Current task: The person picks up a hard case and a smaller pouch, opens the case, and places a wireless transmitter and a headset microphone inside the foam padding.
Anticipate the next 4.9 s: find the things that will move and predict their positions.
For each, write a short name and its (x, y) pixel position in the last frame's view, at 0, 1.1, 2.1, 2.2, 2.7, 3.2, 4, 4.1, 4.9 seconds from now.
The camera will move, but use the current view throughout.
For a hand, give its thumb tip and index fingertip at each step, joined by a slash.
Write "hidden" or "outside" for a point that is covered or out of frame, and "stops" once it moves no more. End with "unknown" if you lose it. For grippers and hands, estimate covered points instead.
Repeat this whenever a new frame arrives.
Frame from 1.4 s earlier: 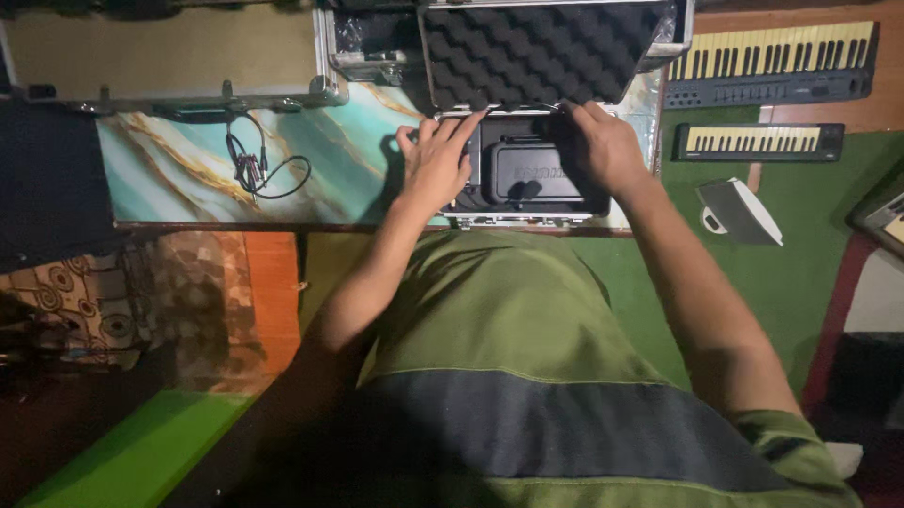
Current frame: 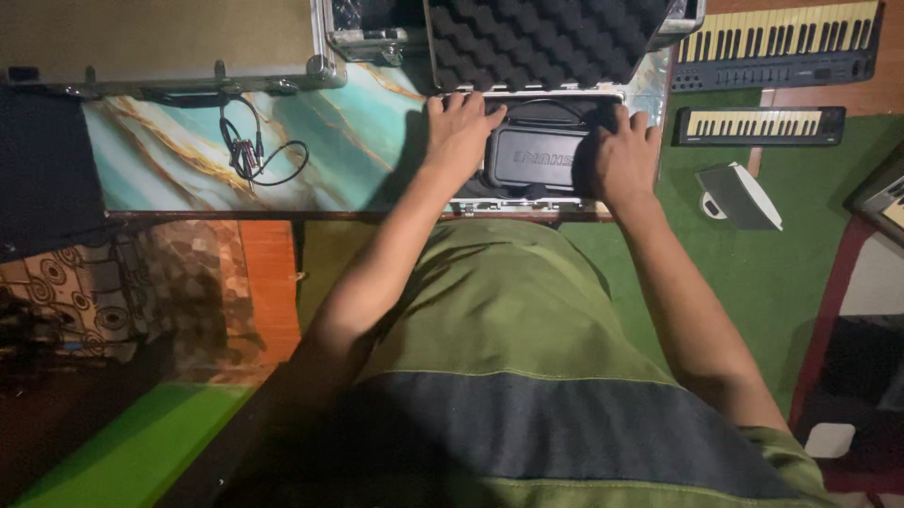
black headset microphone: (531, 190) (531, 190) (541, 179) (534, 177) (546, 190) (546, 175) stops
left hand: (480, 131)/(503, 106) (496, 157)/(492, 112) (504, 165)/(501, 115) (504, 162)/(502, 113) (490, 156)/(498, 118) (489, 176)/(503, 116) (490, 178)/(507, 114) (484, 181)/(506, 115) (490, 175)/(505, 108)
right hand: (601, 139)/(601, 126) (570, 188)/(548, 144) (533, 206)/(532, 191) (530, 227)/(534, 194) (543, 202)/(549, 185) (552, 192)/(552, 181) (524, 210)/(556, 202) (520, 204)/(554, 197) (514, 199)/(547, 200)

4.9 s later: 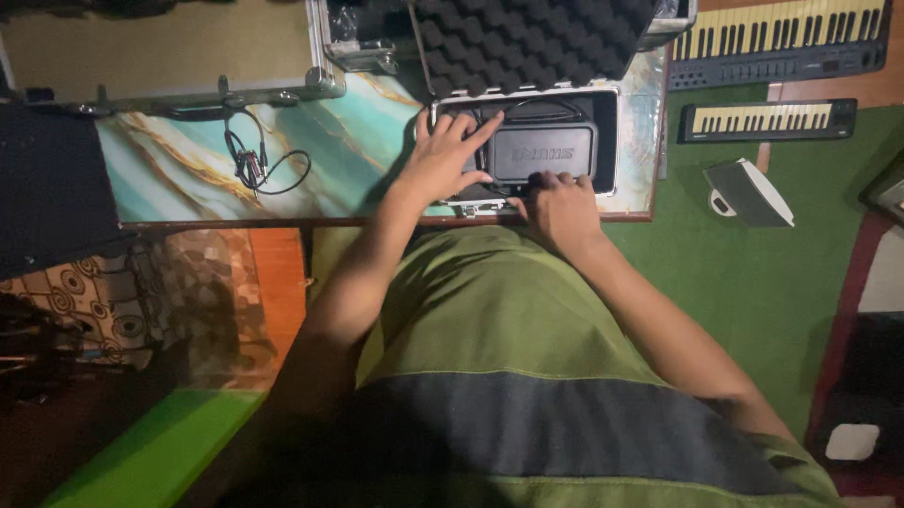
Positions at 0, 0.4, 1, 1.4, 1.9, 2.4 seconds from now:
left hand: (487, 180)/(499, 114) (486, 178)/(498, 116) (483, 187)/(489, 118) (485, 184)/(482, 117) (487, 182)/(482, 126) (490, 173)/(478, 114)
right hand: (512, 203)/(545, 204) (512, 203)/(551, 201) (512, 211)/(556, 212) (526, 205)/(550, 195) (530, 199)/(551, 192) (595, 186)/(607, 148)

